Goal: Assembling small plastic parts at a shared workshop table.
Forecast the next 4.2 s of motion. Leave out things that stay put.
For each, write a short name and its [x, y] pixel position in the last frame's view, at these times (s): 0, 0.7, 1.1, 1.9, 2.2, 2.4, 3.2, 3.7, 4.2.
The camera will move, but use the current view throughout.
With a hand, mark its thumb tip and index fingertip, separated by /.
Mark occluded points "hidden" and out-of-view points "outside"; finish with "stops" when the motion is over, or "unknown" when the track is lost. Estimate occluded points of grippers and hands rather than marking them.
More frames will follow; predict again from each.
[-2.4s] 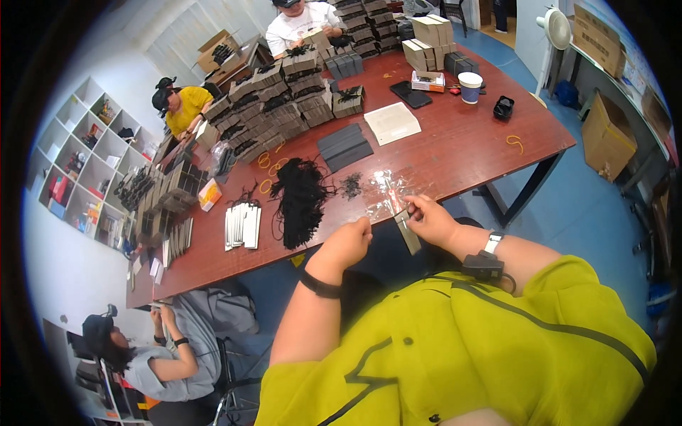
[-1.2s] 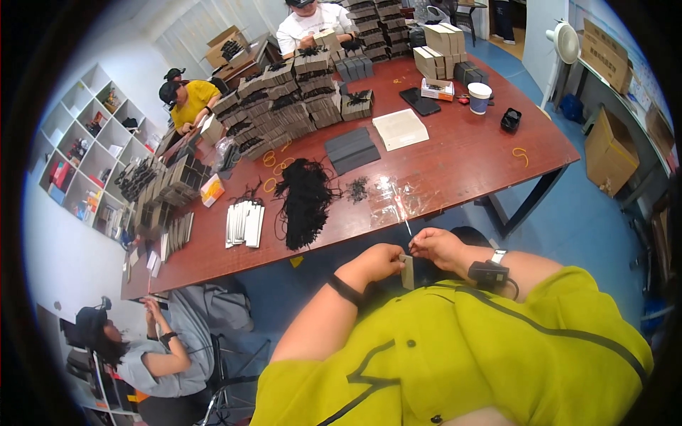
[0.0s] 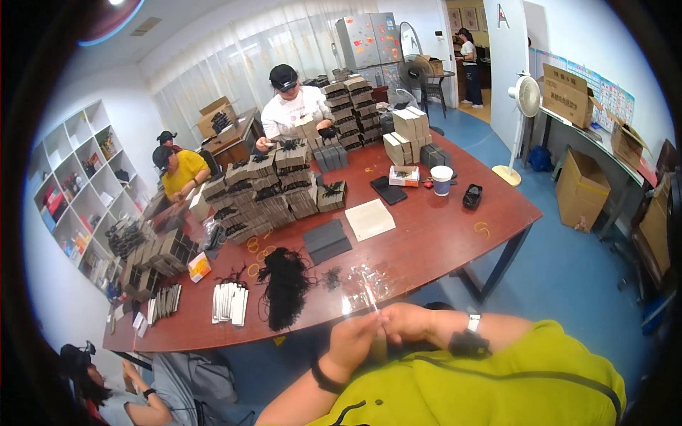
white paper hang tag: [379, 343] [379, 323] [379, 312] [240, 316] [247, 314] stops
black tag string: hidden [384, 300] [396, 287] hidden hidden hidden hidden hidden hidden
white paper hang tag: hidden hidden hidden [376, 231] [373, 236] [373, 241] [369, 246] [368, 257] [383, 326]
dark grey paper hang tag: hidden hidden hidden [334, 252] [334, 252] [335, 256] [334, 259] [329, 271] hidden
left hand: [378, 324]/[381, 313] [389, 332]/[383, 318] [386, 323]/[379, 312] [263, 294]/[259, 290] [318, 266]/[317, 261] [316, 267]/[313, 259] [314, 266]/[310, 262] [312, 284]/[310, 280] [367, 329]/[369, 323]
right hand: [376, 331]/[371, 332] [395, 294]/[393, 291] [409, 262]/[407, 264] [388, 251]/[385, 243] [383, 240]/[383, 231] [382, 244]/[382, 234] [378, 248]/[374, 239] [376, 259]/[372, 250] [393, 336]/[382, 315]

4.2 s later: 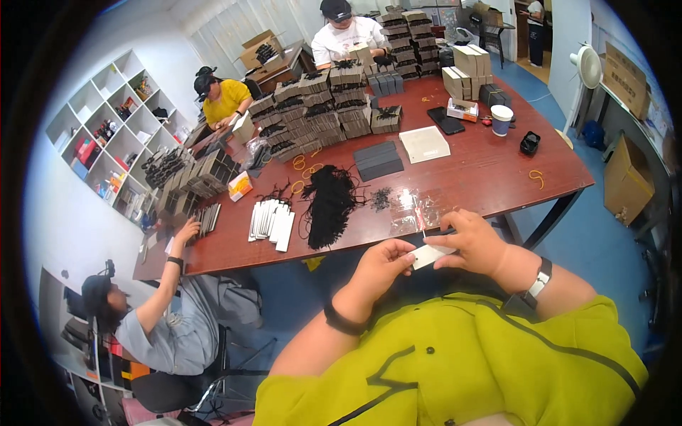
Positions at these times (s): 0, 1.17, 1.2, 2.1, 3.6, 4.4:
white paper hang tag: [430, 255] [434, 246] [433, 246] [425, 241] stops
black tag string: hidden hidden hidden [356, 218] [396, 210] [356, 190]
left hand: [412, 256]/[414, 250] [403, 251]/[403, 248] [404, 252]/[403, 248] [362, 222]/[357, 221] [394, 213]/[389, 213] [315, 185]/[311, 183]
right hand: [439, 268]/[431, 242] [439, 255]/[433, 239] [438, 254]/[432, 238] [432, 249]/[437, 226] [401, 212]/[400, 209] [402, 201]/[403, 202]

